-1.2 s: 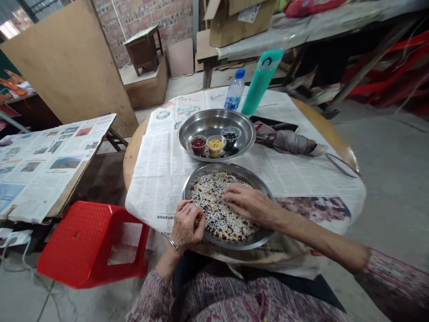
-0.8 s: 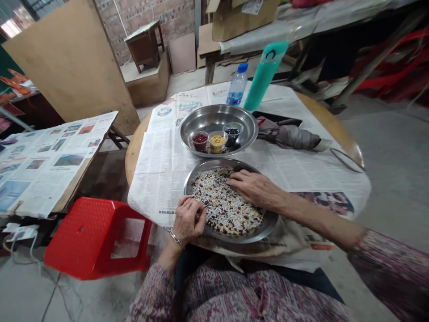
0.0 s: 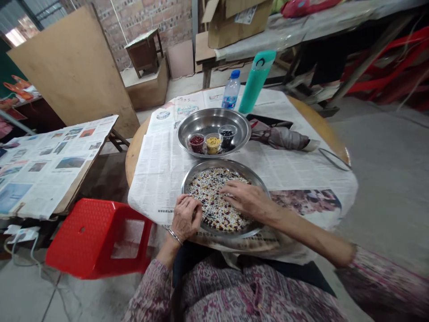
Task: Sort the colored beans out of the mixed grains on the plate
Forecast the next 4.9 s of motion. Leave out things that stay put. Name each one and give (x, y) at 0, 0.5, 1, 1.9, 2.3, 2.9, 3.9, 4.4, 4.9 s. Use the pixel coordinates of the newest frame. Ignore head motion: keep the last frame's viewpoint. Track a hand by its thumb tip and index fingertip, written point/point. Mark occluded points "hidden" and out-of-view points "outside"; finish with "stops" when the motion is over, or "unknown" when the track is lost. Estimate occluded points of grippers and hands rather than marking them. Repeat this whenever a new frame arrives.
right hand: (225, 198)/(222, 199) (218, 199)/(211, 198) (205, 208)/(200, 205) (210, 202)/(204, 205) (216, 215)/(212, 219) (219, 203)/(215, 207) (226, 207)/(216, 205) (202, 194)/(201, 197) (222, 200)/(217, 196)

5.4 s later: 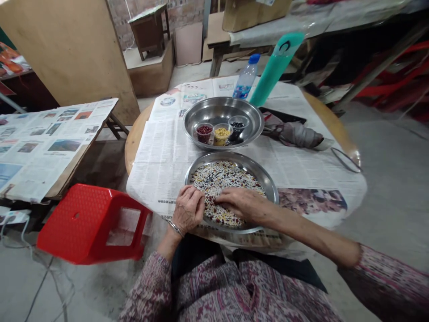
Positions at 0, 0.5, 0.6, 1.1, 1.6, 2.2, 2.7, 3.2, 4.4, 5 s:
left hand: (203, 198)/(207, 200) (202, 198)/(206, 200) (202, 198)/(206, 201) (202, 198)/(206, 201) (202, 198)/(206, 201) (215, 209)/(214, 189) (236, 205)/(245, 197) (219, 186)/(224, 188) (232, 198)/(237, 195) (234, 182)/(237, 184)
right hand: (224, 203)/(217, 206) (216, 194)/(211, 196) (222, 195)/(219, 200) (226, 202)/(221, 207) (220, 189)/(215, 192) (250, 192)/(240, 190) (263, 190)/(248, 180) (262, 190)/(248, 179) (267, 188)/(257, 180) (268, 188)/(262, 180)

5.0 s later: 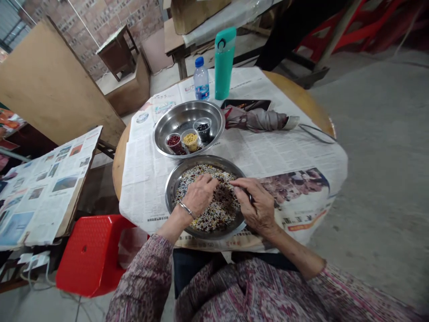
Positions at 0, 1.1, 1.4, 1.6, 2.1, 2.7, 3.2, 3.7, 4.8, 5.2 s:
left hand: (211, 188)/(217, 188) (218, 184)/(211, 170) (216, 199)/(218, 197) (214, 217)/(213, 216) (216, 205)/(213, 186) (214, 209)/(219, 208) (205, 203)/(210, 201) (219, 198)/(222, 195) (207, 197)/(212, 197) (198, 186)/(194, 181)

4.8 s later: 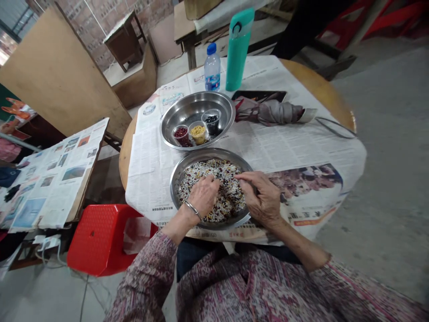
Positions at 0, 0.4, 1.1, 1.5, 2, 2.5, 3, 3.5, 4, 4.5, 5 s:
left hand: (212, 189)/(217, 189) (203, 178)/(200, 173) (238, 201)/(243, 183) (217, 201)/(208, 174) (238, 198)/(237, 172) (224, 208)/(220, 191) (213, 222)/(218, 221) (212, 221)/(216, 220) (212, 222)/(215, 221) (211, 221)/(214, 220) (242, 249)/(253, 254)
right hand: (243, 182)/(234, 179) (243, 182)/(234, 178) (249, 178)/(241, 177) (266, 235)/(259, 227) (264, 234)/(257, 234) (254, 217)/(247, 216) (252, 238)/(252, 225) (261, 245)/(259, 224) (232, 242)/(229, 221) (248, 240)/(231, 227) (260, 242)/(239, 229)

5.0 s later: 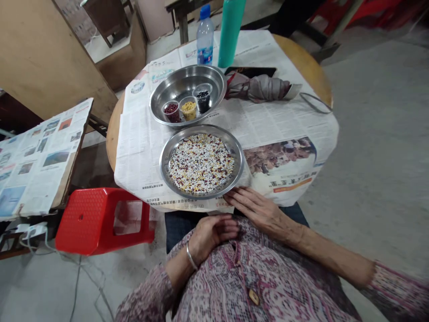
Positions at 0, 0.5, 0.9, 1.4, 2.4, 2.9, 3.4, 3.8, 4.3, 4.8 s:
left hand: (225, 216)/(234, 220) (229, 199)/(238, 199) (224, 214)/(233, 217) (202, 169)/(213, 177) (216, 171)/(218, 171) (216, 182)/(225, 176) (187, 161)/(185, 159) (211, 167)/(218, 163) (204, 160)/(205, 156) (213, 177)/(222, 175)
right hand: (241, 209)/(223, 199) (247, 232)/(226, 225) (244, 210)/(227, 202) (230, 166)/(229, 149) (231, 167)/(233, 148) (232, 167)/(231, 152) stops

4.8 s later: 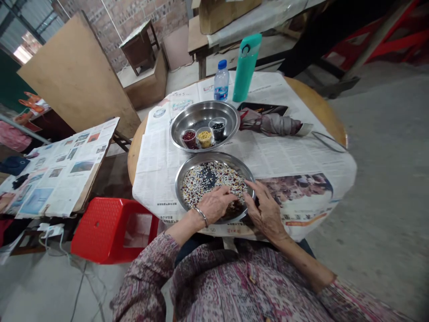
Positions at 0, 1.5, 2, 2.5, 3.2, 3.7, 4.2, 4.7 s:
left hand: (228, 201)/(236, 201) (200, 187)/(207, 185) (199, 205)/(198, 212) (199, 205)/(201, 205) (197, 205)/(198, 200) stops
right hand: (245, 195)/(243, 180) (245, 195)/(243, 182) (229, 208)/(226, 211) (201, 185)/(197, 177) (223, 180)/(221, 181) (212, 193)/(205, 191) (206, 184)/(205, 182) (212, 201)/(202, 204)

